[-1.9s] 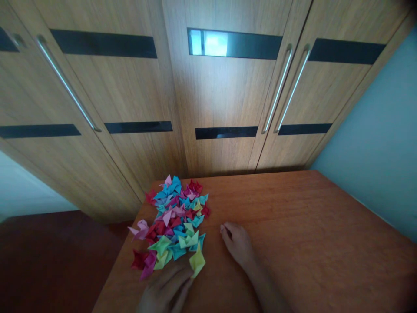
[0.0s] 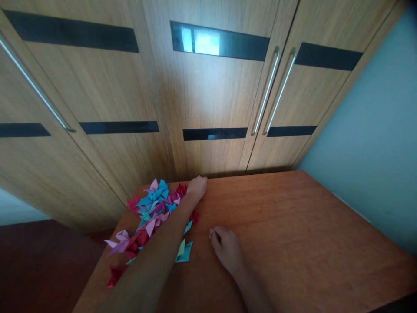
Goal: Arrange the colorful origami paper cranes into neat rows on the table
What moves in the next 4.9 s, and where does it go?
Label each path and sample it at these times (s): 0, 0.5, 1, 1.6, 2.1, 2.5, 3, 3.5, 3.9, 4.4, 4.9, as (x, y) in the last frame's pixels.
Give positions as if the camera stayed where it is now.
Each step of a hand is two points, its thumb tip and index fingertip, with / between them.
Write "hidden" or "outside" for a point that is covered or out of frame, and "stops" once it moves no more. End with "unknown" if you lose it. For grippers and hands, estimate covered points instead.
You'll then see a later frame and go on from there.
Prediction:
light green origami crane: (181, 249) (181, 249) (181, 249) (181, 249) (181, 249) (182, 252) (180, 256) (193, 263) (192, 274) stops
right hand: (213, 230)/(213, 242) (213, 231)/(213, 242) (213, 230)/(213, 242) (212, 234)/(208, 237) (200, 251)/(192, 243) (191, 249)/(186, 247) (189, 248)/(187, 251) (199, 248)/(197, 250) (200, 245)/(196, 247) (199, 247)/(195, 249) (200, 244)/(197, 246)

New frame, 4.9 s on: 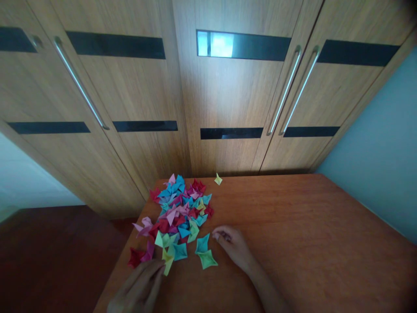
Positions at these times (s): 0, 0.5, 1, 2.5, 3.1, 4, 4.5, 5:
yellow origami crane: (168, 260) (209, 254) (216, 242) (228, 183) (227, 176) (226, 175) (226, 179) (226, 179)
left hand: (159, 279)/(164, 267) (198, 262)/(204, 258) (206, 241)/(211, 239) (224, 191)/(227, 190) (228, 179)/(229, 181) (229, 182)/(227, 180) (233, 194)/(233, 192) (181, 232)/(182, 219)
right hand: (216, 234)/(212, 236) (219, 234)/(214, 233) (222, 232)/(220, 227) (229, 212)/(225, 211) (229, 213)/(224, 212) (230, 214)/(224, 213) (229, 217)/(223, 217) (225, 218)/(220, 215)

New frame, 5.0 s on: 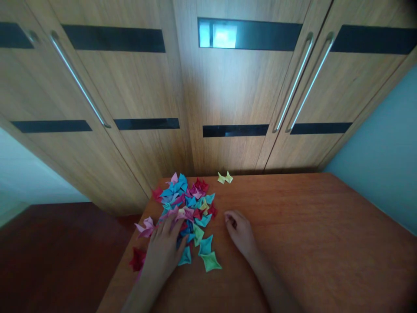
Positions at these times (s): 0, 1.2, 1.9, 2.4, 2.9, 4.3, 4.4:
yellow origami crane: (205, 206) (206, 205) (218, 210) (237, 193) (240, 176) stops
left hand: (183, 233)/(184, 219) (190, 229)/(194, 216) (211, 216)/(217, 212) (234, 200)/(236, 199) (242, 180)/(239, 176) (224, 200)/(227, 193) (204, 204)/(207, 198)
right hand: (229, 219)/(223, 215) (209, 197)/(208, 198) (223, 199)/(224, 203) (251, 200)/(248, 203) (246, 203)/(242, 205) (244, 206)/(240, 209) (243, 207)/(240, 209)

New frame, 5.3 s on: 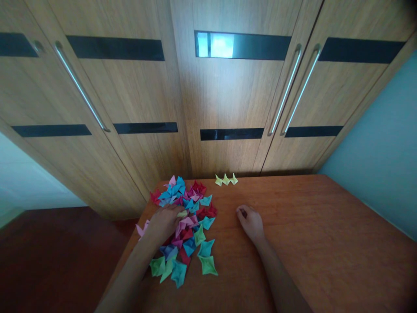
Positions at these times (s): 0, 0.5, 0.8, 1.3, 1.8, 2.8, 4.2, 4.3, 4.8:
yellow origami crane: (182, 214) (189, 206) (208, 211) (222, 221) (227, 216) (244, 177) stops
left hand: (180, 217)/(186, 216) (185, 211)/(186, 196) (208, 219)/(207, 205) (215, 227)/(221, 219) (219, 220)/(226, 217) (247, 181)/(245, 180) (223, 174)/(222, 168) (219, 175)/(217, 167) (224, 184)/(221, 172)
right hand: (240, 210)/(237, 213) (239, 210)/(237, 212) (233, 208)/(230, 211) (227, 215)/(224, 213) (233, 210)/(232, 207) (240, 208)/(235, 206) stops

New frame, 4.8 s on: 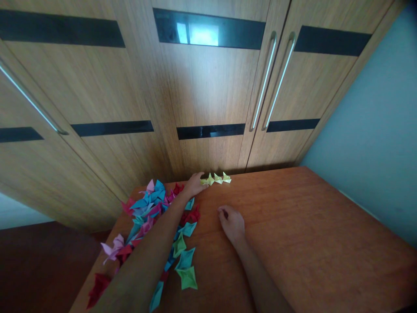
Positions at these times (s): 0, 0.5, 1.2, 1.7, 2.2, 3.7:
left hand: (207, 185)/(204, 173) (210, 180)/(209, 176) (203, 186)/(212, 176) (204, 185)/(212, 174) (205, 185)/(209, 174) (205, 192)/(206, 179)

